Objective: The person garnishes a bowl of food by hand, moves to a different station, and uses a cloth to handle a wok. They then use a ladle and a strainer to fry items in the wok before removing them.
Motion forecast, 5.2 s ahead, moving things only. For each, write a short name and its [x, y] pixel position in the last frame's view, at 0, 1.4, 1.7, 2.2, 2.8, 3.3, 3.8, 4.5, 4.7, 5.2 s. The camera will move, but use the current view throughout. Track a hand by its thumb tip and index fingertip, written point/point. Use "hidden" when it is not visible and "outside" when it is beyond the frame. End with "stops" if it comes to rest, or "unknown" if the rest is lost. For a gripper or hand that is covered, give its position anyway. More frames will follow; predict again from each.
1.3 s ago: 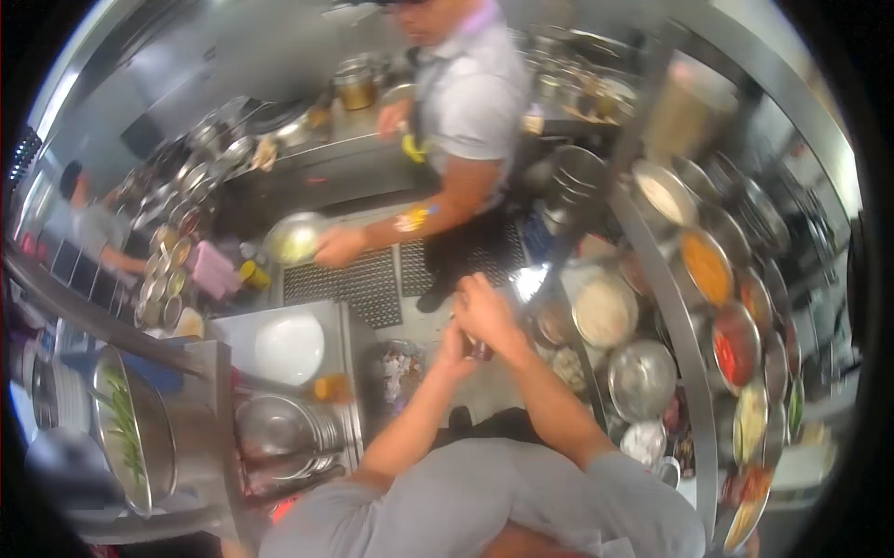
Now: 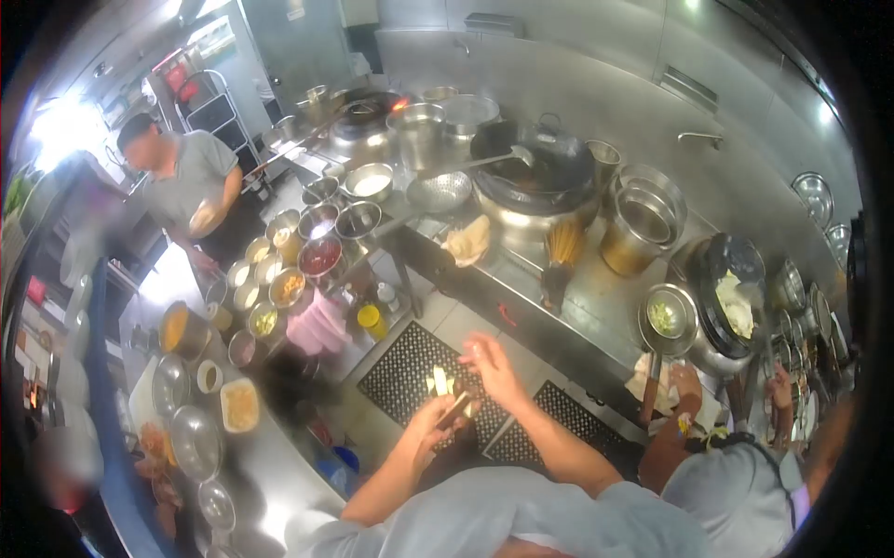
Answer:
black wok: [532, 163] [532, 163] [532, 163] [529, 163] [519, 150] [550, 140] [513, 151] [525, 159] stops
long steel ladle: [478, 163] [439, 147] [429, 165] [435, 177] stops
bamboo wok brush: [562, 251] [562, 251] [562, 251] [560, 253] [555, 270] [538, 196] [575, 187] [581, 148] [520, 166] [513, 176]
bunch of pale vegetable strips: [448, 391] [433, 189] [439, 196] stops
dark gray cloth: [555, 286] [555, 286] [555, 286] [555, 275] [549, 297] [536, 224] [577, 200] [536, 171] [525, 164] [532, 173]
left hand: [454, 396]/[465, 391] [427, 178]/[429, 189] [427, 194]/[421, 201] [494, 170]/[502, 175] [474, 129]/[467, 133] [502, 129]/[495, 138] [468, 145]/[465, 150] [490, 170]/[489, 174] [489, 170]/[490, 174] [518, 331]/[516, 331]
right hand: [476, 348]/[470, 338] [424, 197]/[429, 199] [424, 209]/[430, 214] [543, 280]/[572, 269] [535, 289]/[554, 293] [522, 227]/[548, 215] [568, 209]/[588, 199] [577, 162]/[583, 157] [525, 174]/[533, 168] [536, 182]/[537, 171]

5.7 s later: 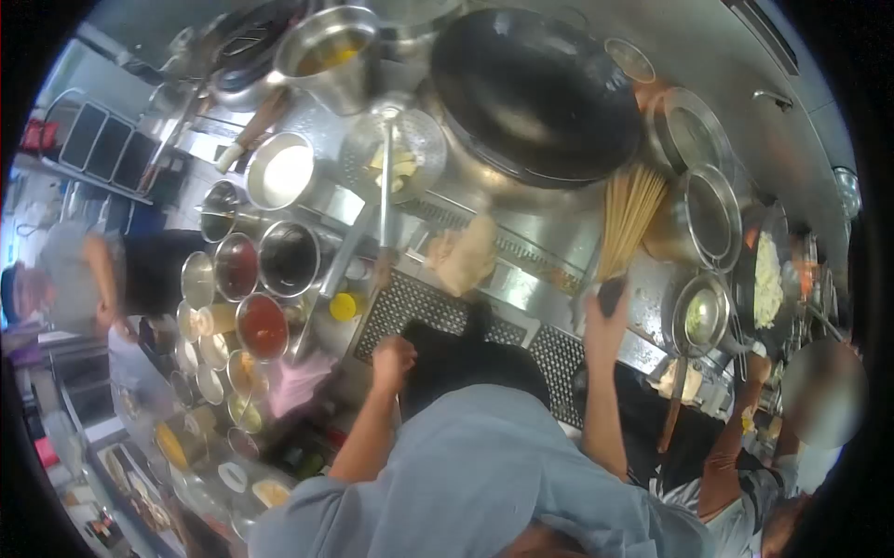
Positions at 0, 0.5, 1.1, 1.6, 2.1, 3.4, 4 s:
long steel ladle: [387, 188] [395, 184] [662, 337] [785, 417] [747, 308] [706, 200] [610, 177]
bamboo wok brush: [624, 234] [597, 252] stops
round fine-mesh strainer: [710, 216] [710, 216] [710, 216] [710, 216] [584, 71] [491, 43] [491, 41]
dark gray cloth: [610, 296] [589, 322] [589, 322] [589, 322] [589, 322] hidden hidden
left hand: [399, 332]/[411, 336] [395, 272]/[406, 268] [643, 384]/[641, 376] [734, 318]/[735, 324] [555, 200]/[559, 208] [452, 166]/[464, 169] [450, 156]/[464, 159]
right hand: [593, 291]/[629, 270] [376, 238]/[390, 233] [547, 467]/[566, 432] [712, 487]/[727, 457] [724, 351]/[720, 350] [750, 256]/[713, 224] [598, 233]/[594, 232]

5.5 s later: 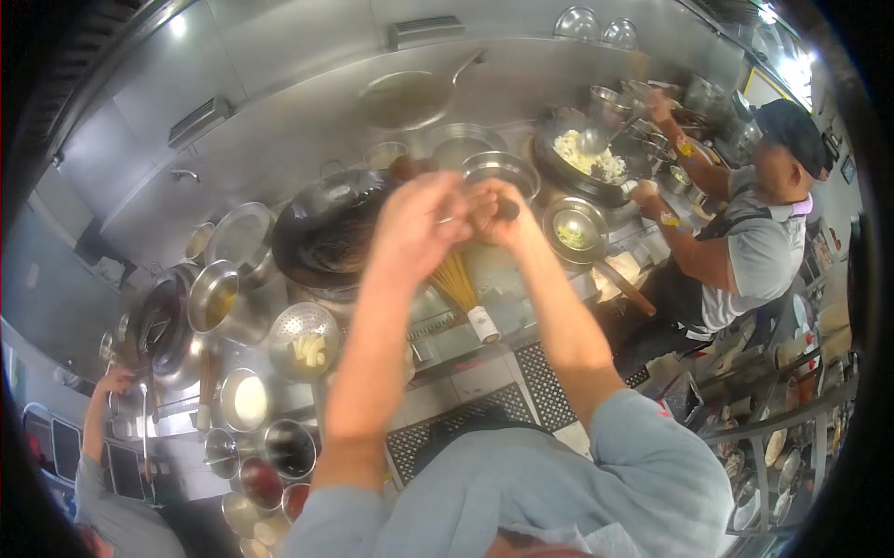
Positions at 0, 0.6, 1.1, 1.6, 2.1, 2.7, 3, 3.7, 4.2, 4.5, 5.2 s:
long steel ladle: [415, 173] [399, 248] [436, 254] [404, 267] [407, 274] [396, 255] [409, 231] [356, 245] [376, 226] [383, 236] [389, 238]
perforated steel skimmer: [304, 340] [304, 340] [304, 342] [309, 333] [251, 286] [249, 240] [280, 340] [309, 340] stops
round fine-mesh strainer: [405, 100] [497, 179] stops
bunch of pale vegetable strips: [310, 349] [310, 349] [311, 350] [309, 348] [245, 316] [355, 244] [355, 244] [340, 249] [341, 253] [351, 249] [355, 245]
left hand: [444, 174]/[460, 178] [549, 220]/[552, 235] [326, 415]/[308, 421] [341, 405]/[347, 406] [311, 391]/[305, 389] [296, 339]/[280, 338] [330, 418]/[330, 417] [323, 429]/[344, 421] [404, 513]/[405, 515] [419, 509]/[423, 511] [475, 545]/[471, 548]
right hand: [480, 184]/[480, 187] [423, 266]/[423, 267] [474, 301]/[463, 274] [428, 340]/[421, 313] [424, 316]/[423, 314] [405, 288]/[408, 291] [421, 278]/[420, 263] [367, 288]/[365, 280] [418, 256]/[400, 232] [420, 257]/[404, 239] [424, 262]/[415, 256]

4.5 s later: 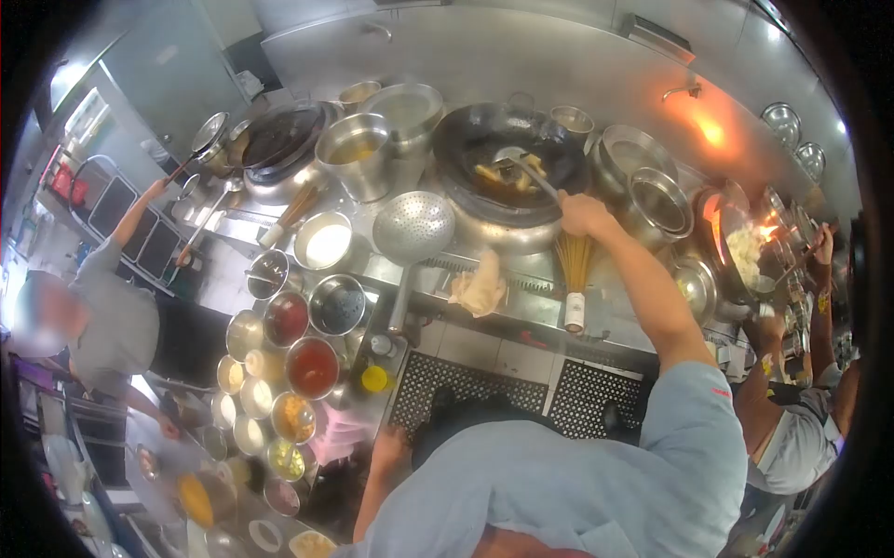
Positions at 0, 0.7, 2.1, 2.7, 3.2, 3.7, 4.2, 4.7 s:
long steel ladle: [541, 181] [544, 186] [528, 171] [421, 249] [416, 259] stops
dark gray cloth: hidden hidden hidden hidden hidden [586, 313] [571, 306] [551, 366]
left hand: [401, 430]/[402, 435] [415, 493]/[410, 494] [412, 481]/[409, 479] [407, 473]/[401, 472] [411, 486]/[406, 486] [572, 333]/[556, 328] [549, 340]/[547, 338] [390, 435]/[394, 437]
right hand: [568, 216]/[563, 193] [569, 224]/[563, 214] [541, 211]/[539, 199] [434, 309]/[440, 273] [506, 382]/[508, 378] [595, 320]/[600, 325] [577, 327]/[581, 315] [468, 113]/[465, 105]

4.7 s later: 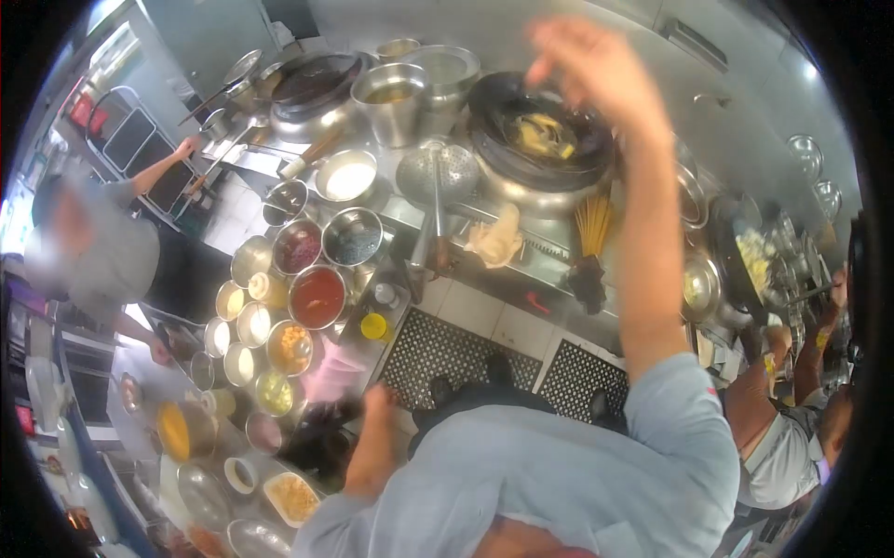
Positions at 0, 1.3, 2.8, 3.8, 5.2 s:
white square bowl of golden crumbs: [293, 498] [293, 498] [293, 498] [293, 498] [340, 428]
left hand: [384, 382]/[389, 385] [363, 403]/[364, 408] [389, 395]/[390, 399] [328, 511]/[327, 501] [368, 452]/[343, 424]
right hand: [539, 37]/[531, 37] [399, 366]/[391, 359] [439, 78]/[441, 77] [363, 274]/[370, 270] [367, 424]/[343, 404]

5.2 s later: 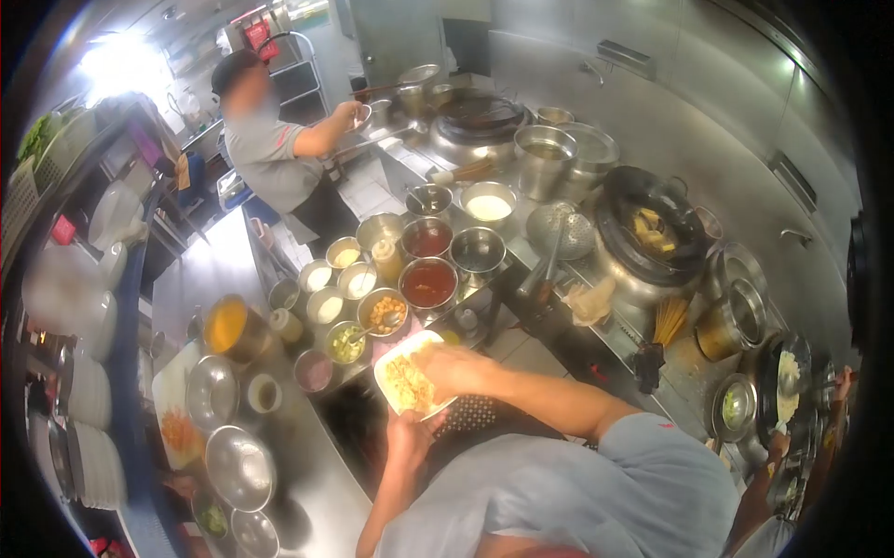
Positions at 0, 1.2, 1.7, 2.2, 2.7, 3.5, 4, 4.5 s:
white square bowl of golden crumbs: [413, 377] [374, 407] [394, 408] [406, 416] [411, 453] [404, 411] [411, 403] [442, 341]
left hand: [422, 412]/[410, 382] [392, 437]/[373, 414] [388, 457]/[377, 414] [382, 468]/[382, 411] [385, 498]/[393, 439] [407, 456]/[395, 418] [416, 445]/[400, 415] [451, 376]/[431, 362]
right hand: [434, 389]/[422, 363] [404, 390]/[395, 388] [404, 403]/[383, 383] [439, 398]/[385, 383] [468, 457]/[389, 471] [408, 435]/[377, 420] [419, 414]/[399, 408] [453, 353]/[440, 352]

